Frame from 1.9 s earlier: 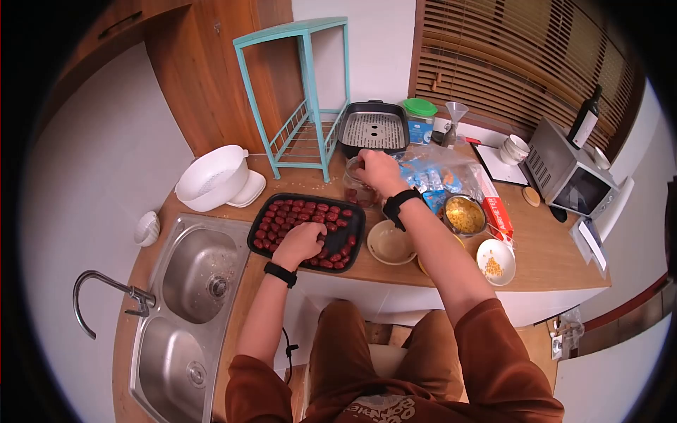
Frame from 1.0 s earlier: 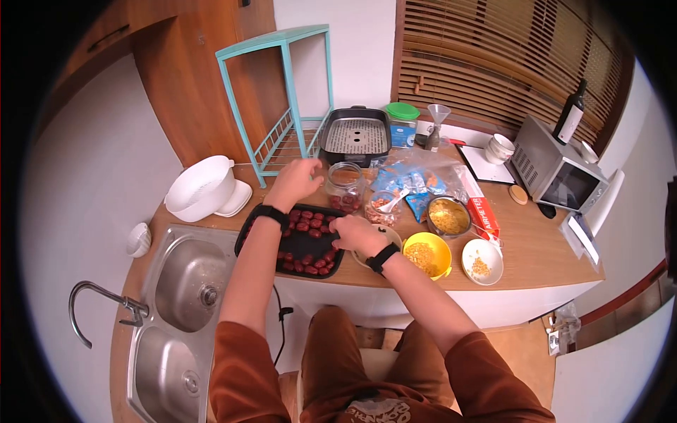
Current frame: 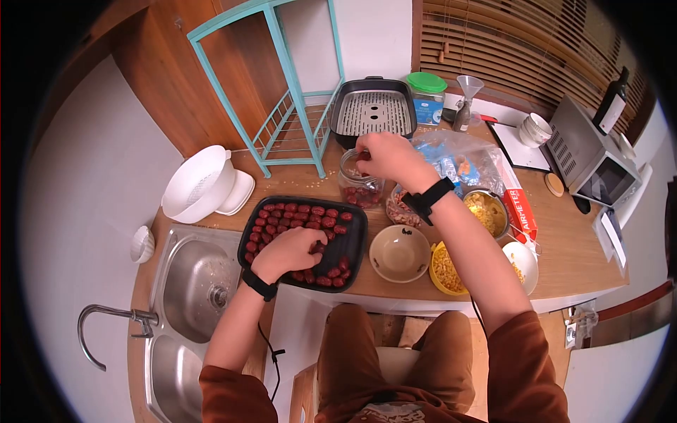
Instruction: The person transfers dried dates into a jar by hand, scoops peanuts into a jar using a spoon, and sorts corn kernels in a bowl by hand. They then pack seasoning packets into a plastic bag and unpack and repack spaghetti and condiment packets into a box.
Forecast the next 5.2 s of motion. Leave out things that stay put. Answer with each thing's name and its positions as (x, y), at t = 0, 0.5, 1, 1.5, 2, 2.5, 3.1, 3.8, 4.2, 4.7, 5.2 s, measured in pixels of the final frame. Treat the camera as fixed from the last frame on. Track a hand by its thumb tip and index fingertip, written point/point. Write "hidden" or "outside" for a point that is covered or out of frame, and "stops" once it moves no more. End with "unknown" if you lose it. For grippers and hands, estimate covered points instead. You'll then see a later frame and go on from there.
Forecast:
handful of dried red dates: (316, 249) (328, 204) hidden hidden hidden hidden hidden hidden hidden hidden hidden
handful of dried red dates: hidden hidden hidden hidden hidden hidden hidden hidden (310, 268) (340, 175) hidden
left hand: (318, 257)/(323, 243) (337, 212)/(337, 200) (337, 202)/(336, 179) (297, 273)/(304, 258) (299, 266)/(303, 256) (315, 246)/(317, 232) (336, 163)/(336, 144) (307, 280)/(308, 264) (308, 275)/(312, 263) (341, 181)/(342, 170) (327, 213)/(331, 201)
right hand: (364, 162)/(364, 152) (358, 221)/(361, 206) (342, 280)/(338, 271) (344, 267)/(345, 267) (357, 179)/(354, 173) (354, 213)/(352, 204) (343, 276)/(338, 271) (336, 250)/(335, 246) (358, 163)/(362, 159) (345, 259)/(344, 250) (347, 273)/(347, 272)

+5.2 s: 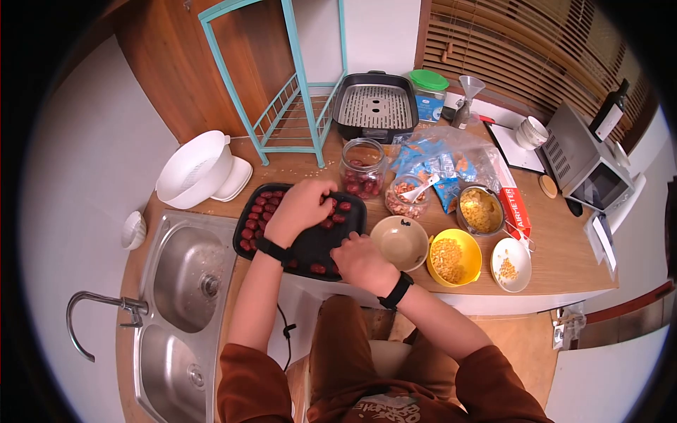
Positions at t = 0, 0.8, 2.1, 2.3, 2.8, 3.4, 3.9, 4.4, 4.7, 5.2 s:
left hand: (328, 200)/(332, 189) (308, 243)/(314, 232) (350, 149)/(354, 130) (309, 185)/(313, 168) (284, 232)/(287, 218) (296, 232)/(298, 217) (309, 214)/(304, 204) (349, 152)/(349, 133) (278, 195)/(278, 182) (281, 212)/(277, 191)
right hand: (346, 262)/(345, 261) (332, 270)/(331, 266) (343, 244)/(345, 232) (332, 247)/(333, 232) (309, 223)/(308, 215) (338, 169)/(343, 166) (357, 187)/(363, 174) (329, 271)/(331, 251) (324, 276)/(326, 256) (324, 287)/(326, 270)

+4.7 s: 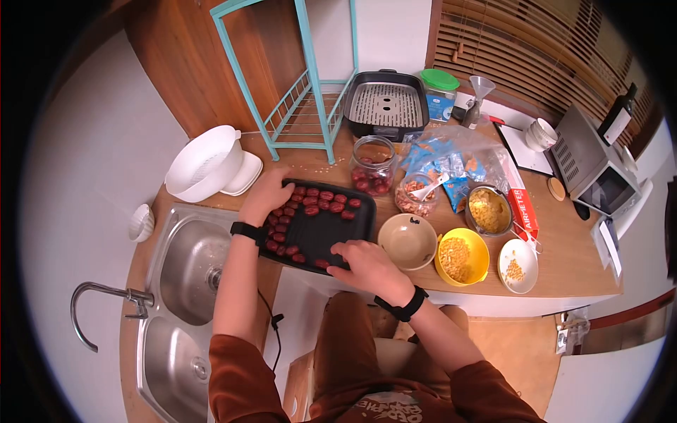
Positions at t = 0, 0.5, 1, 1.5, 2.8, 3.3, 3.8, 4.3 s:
handful of dried red dates: hidden hidden hidden hidden hidden (295, 226) (365, 148) hidden
left hand: (289, 190)/(289, 178) (292, 208)/(288, 186) (319, 234)/(321, 210) (293, 242)/(286, 222) (291, 244)/(291, 232) (301, 226)/(300, 214) (366, 151)/(371, 136) (358, 143)/(363, 130)
right hand: (334, 271)/(336, 252) (333, 282)/(336, 265) (336, 281)/(339, 261) (334, 244)/(335, 228) (355, 198)/(358, 189) (355, 237)/(352, 237) (354, 233)/(350, 225) (344, 225)/(339, 211)

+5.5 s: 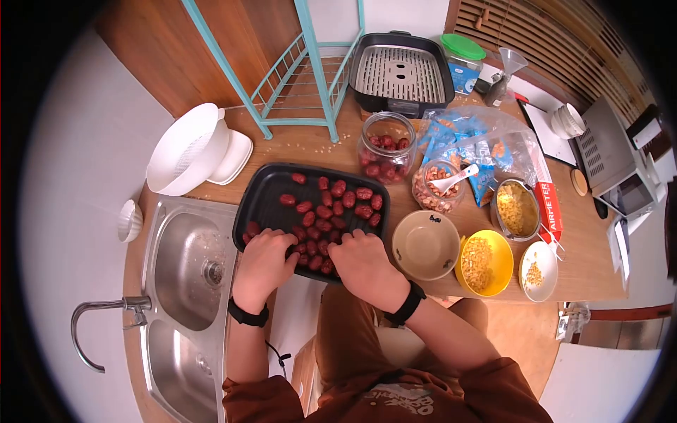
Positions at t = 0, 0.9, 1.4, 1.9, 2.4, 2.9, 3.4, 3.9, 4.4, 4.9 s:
handful of dried red dates: hidden (303, 249) (378, 115) hidden hidden hidden hidden hidden hidden hidden
left hand: (293, 256)/(293, 242) (303, 256)/(309, 240) (385, 118)/(388, 109) (370, 138)/(370, 114) (276, 239)/(273, 216) (258, 247)/(262, 231) (255, 237)/(262, 224) (306, 213)/(306, 195) (380, 144)/(386, 121) (257, 247)/(259, 232)
right hand: (347, 263)/(342, 255) (398, 169)/(399, 152) (371, 253)/(370, 251) (367, 255)/(366, 252) (395, 135)/(397, 132) (342, 267)/(342, 263) (354, 225)/(354, 218) (392, 167)/(395, 157) (350, 274)/(346, 261) (330, 257)/(324, 242)

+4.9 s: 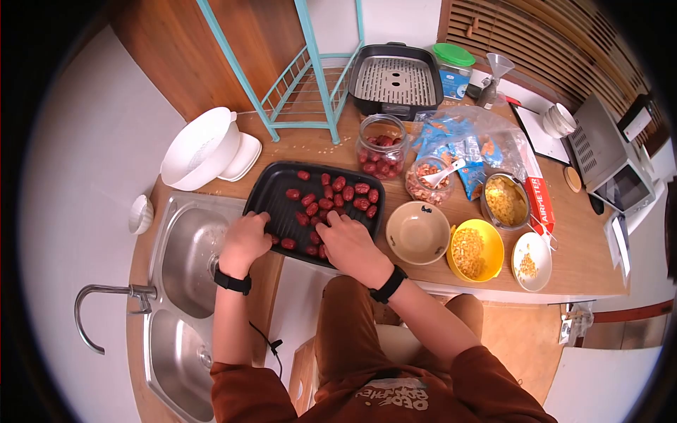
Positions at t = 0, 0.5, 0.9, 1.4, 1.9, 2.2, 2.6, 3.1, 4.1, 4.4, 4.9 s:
handful of dried red dates: hidden (275, 233) (285, 235) (308, 193) hidden hidden hidden hidden hidden hidden hidden
left hand: (263, 234)/(265, 221) (275, 238)/(278, 227) (287, 241)/(287, 228) (315, 199)/(313, 183) (348, 161)/(342, 137) (294, 230)/(289, 212) (299, 241)/(297, 226) (307, 240)/(307, 232) (300, 177)/(299, 164) (303, 188)/(305, 173) (310, 192)/(307, 185)
right hand: (329, 243)/(325, 229) (338, 244)/(329, 233) (364, 194)/(361, 182) (387, 166)/(388, 153) (341, 241)/(341, 225) (345, 233)/(344, 220) (364, 180)/(360, 171) (357, 201)/(358, 189) (340, 233)/(337, 227) (341, 232)/(337, 226) (388, 125)/(381, 115)

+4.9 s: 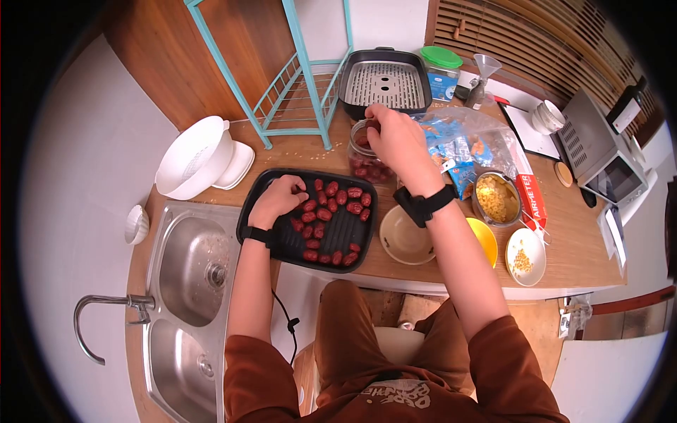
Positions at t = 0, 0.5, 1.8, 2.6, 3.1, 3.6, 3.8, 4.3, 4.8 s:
handful of dried red dates: hidden (343, 199) (370, 137) hidden hidden hidden hidden hidden hidden
handful of dried red dates: hidden hidden hidden hidden (342, 193) (359, 151) (372, 135) hidden hidden
handful of dried red dates: hidden hidden hidden hidden hidden (297, 220) (303, 204) (369, 134) hidden
left hand: (304, 198)/(301, 191) (331, 153)/(324, 156) (305, 209)/(309, 199) (365, 138)/(365, 121) (296, 226)/(302, 208) (298, 229)/(301, 216) (305, 215)/(306, 202) (378, 138)/(375, 120) (318, 201)/(320, 183)
right hand: (378, 129)/(371, 120) (352, 205)/(352, 205) (366, 149)/(369, 134) (374, 200)/(376, 191) (354, 204)/(353, 199) (357, 161)/(354, 151) (370, 141)/(373, 124) (375, 181)/(378, 176) (337, 209)/(335, 198)

